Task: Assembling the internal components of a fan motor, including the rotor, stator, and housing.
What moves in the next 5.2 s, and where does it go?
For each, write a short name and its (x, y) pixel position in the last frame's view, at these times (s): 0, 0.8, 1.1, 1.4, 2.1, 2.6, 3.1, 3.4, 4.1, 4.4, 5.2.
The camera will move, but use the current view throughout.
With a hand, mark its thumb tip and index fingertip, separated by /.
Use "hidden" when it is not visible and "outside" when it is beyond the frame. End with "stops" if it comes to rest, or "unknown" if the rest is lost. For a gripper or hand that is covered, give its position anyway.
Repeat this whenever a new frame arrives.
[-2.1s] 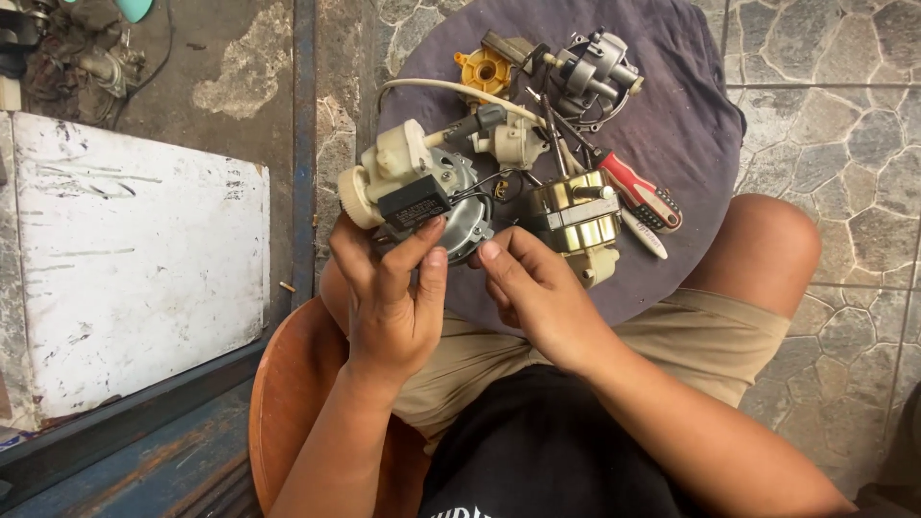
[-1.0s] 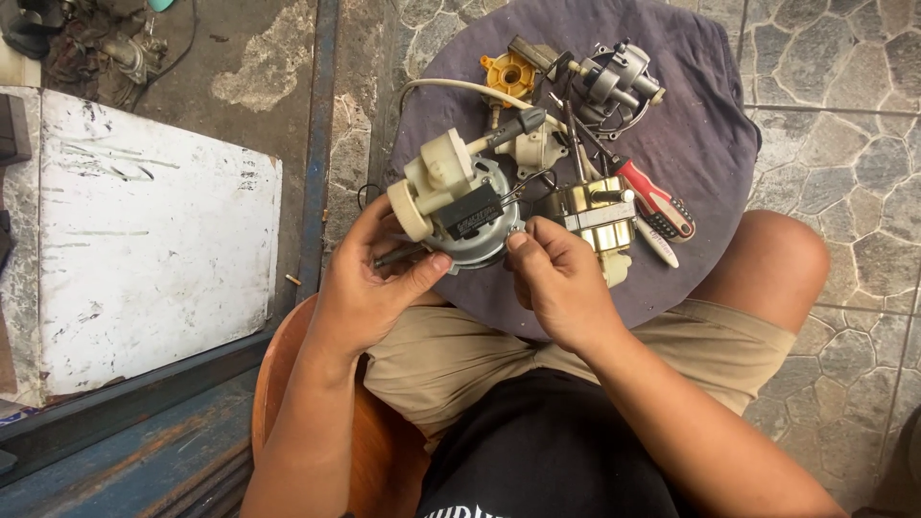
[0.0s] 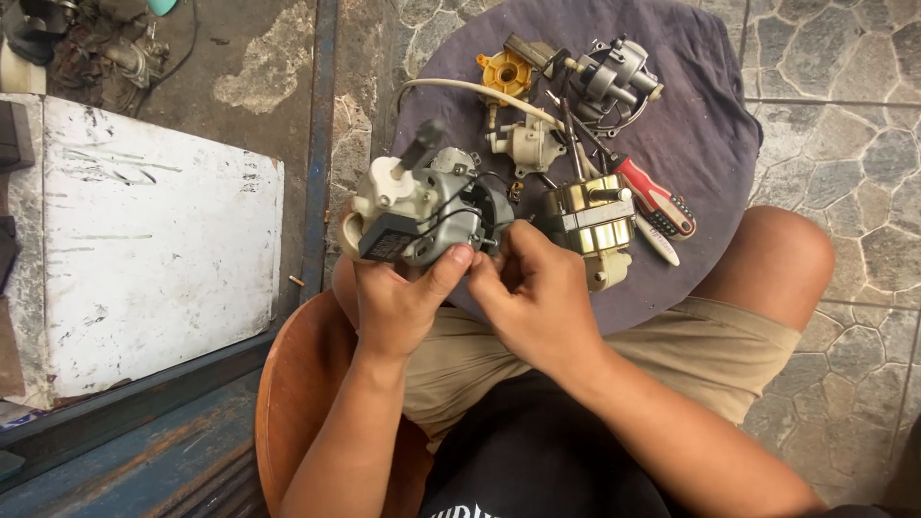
silver fan motor with cream gearbox and black capacitor: (429, 216) (417, 211) (422, 210) (426, 213) (425, 207) (398, 193) (401, 208) (419, 212) (397, 206) (390, 212) (411, 226)
left hand: (467, 246)/(419, 195) (454, 234)/(410, 187) (454, 234)/(412, 189) (463, 234)/(415, 188) (463, 227)/(407, 178) (445, 199)/(389, 166) (397, 216)/(389, 181) (416, 217)/(401, 176) (438, 248)/(367, 163) (420, 258)/(356, 175) (400, 278)/(382, 172)
right hand: (482, 258)/(499, 277) (519, 267)/(497, 251) (494, 254)/(483, 250) (490, 251)/(484, 263) (496, 247)/(491, 262) (471, 245)/(457, 250) (541, 266)/(524, 247) (534, 256)/(529, 254) (557, 224)/(540, 212) (660, 199)/(620, 198) (477, 227)/(477, 222)

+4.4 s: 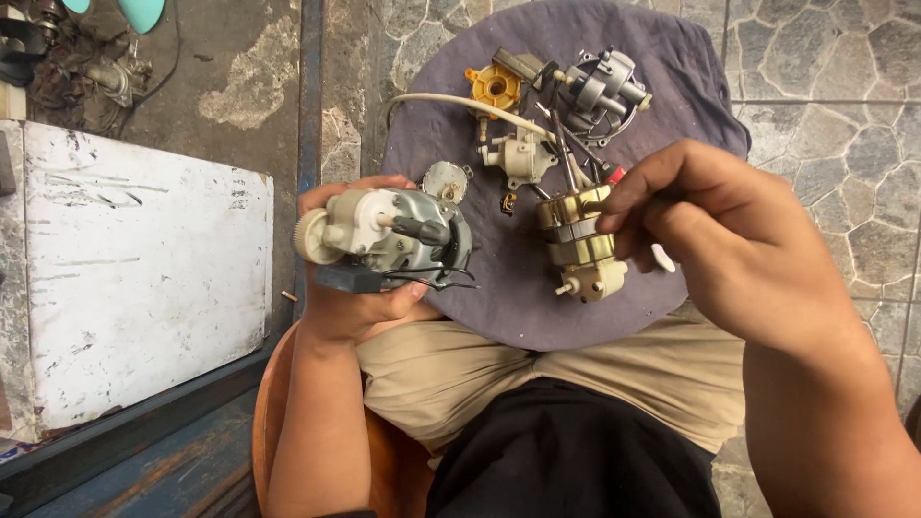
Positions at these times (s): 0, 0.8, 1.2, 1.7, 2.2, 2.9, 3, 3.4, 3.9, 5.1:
silver fan motor with cream gearbox and black capacitor: (389, 237) (411, 251) (412, 247) (401, 225) (411, 220) (402, 224) (401, 224) (408, 227) (412, 224) (427, 221)
left hand: (421, 283)/(353, 202) (401, 304)/(380, 198) (413, 289)/(413, 197) (385, 242)/(383, 179) (400, 232)/(400, 193) (398, 235)/(387, 191) (399, 234)/(367, 187) (425, 240)/(390, 189) (440, 238)/(410, 189) (371, 218)/(385, 170)
right hand: (660, 217)/(620, 217) (478, 250)/(477, 244) (483, 236)/(504, 245) (460, 287)/(512, 273) (476, 265)/(506, 268) (480, 268)/(499, 234) (478, 265)/(496, 223) (468, 269)/(471, 239) (481, 264)/(477, 233) (501, 237)/(471, 214)

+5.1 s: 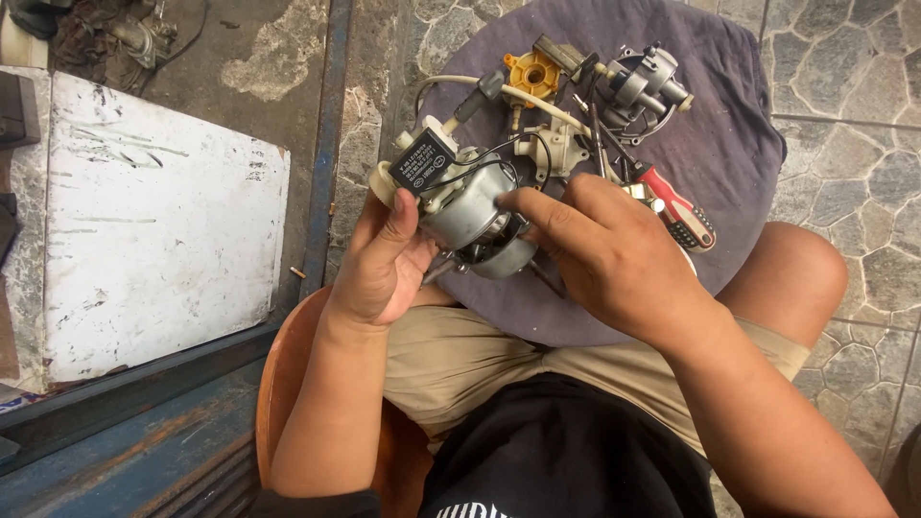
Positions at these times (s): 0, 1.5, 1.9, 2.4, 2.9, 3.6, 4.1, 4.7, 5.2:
silver fan motor with cream gearbox and black capacitor: (463, 201) (454, 212) (458, 214) (462, 208) (471, 170) (457, 196) (467, 190) (478, 195) (477, 195)
left hand: (408, 193)/(423, 147) (443, 286)/(401, 211) (443, 285)/(402, 208) (428, 264)/(414, 181) (452, 238)/(424, 158) (454, 244)/(457, 253) (481, 235)/(493, 260) (532, 234)/(497, 219) (531, 233)/(500, 218)
right hand: (537, 224)/(511, 197) (522, 255)/(514, 215) (518, 257)/(507, 231) (516, 250)/(502, 220) (536, 232)/(514, 206) (520, 237)/(486, 209) (534, 225)/(495, 190) (541, 228)/(526, 220) (534, 251)/(516, 223)

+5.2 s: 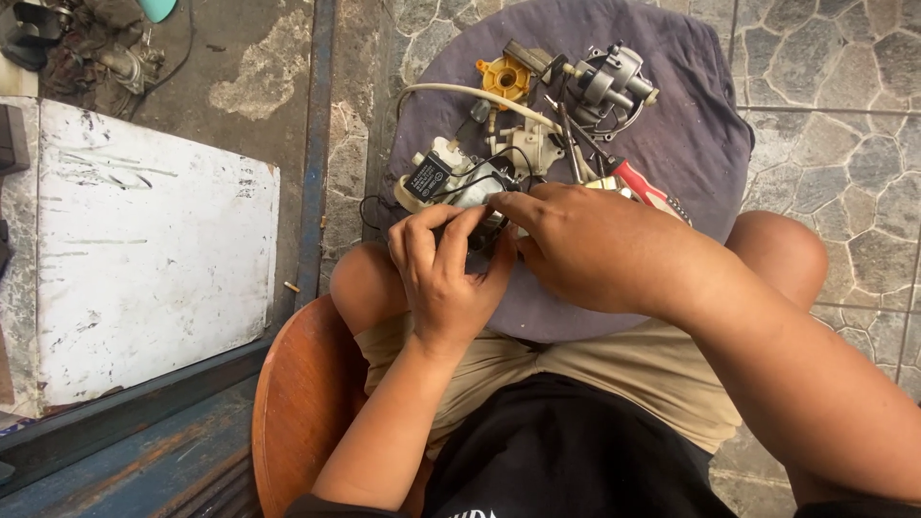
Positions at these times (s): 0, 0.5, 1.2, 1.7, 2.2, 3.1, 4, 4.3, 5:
silver fan motor with cream gearbox and black capacitor: (460, 193) (473, 195) (478, 192) (484, 190) stops
left hand: (514, 226)/(484, 213) (517, 233)/(495, 203) (515, 222)/(503, 204) stops
right hand: (518, 244)/(500, 219) (586, 238)/(551, 247) (537, 278)/(566, 265) (551, 247)/(541, 226) (541, 215)/(530, 212) (532, 224)/(529, 214) stops

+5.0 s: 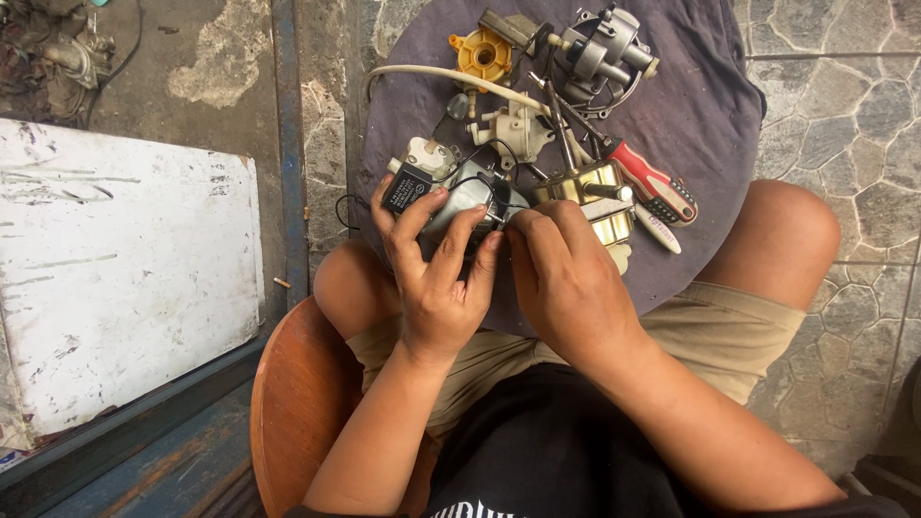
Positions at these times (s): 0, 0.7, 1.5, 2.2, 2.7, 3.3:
right hand: (514, 228)/(515, 218) (511, 231)/(516, 219) (513, 227)/(516, 216) (519, 240)/(519, 215) (518, 256)/(515, 215) (518, 279)/(511, 229)

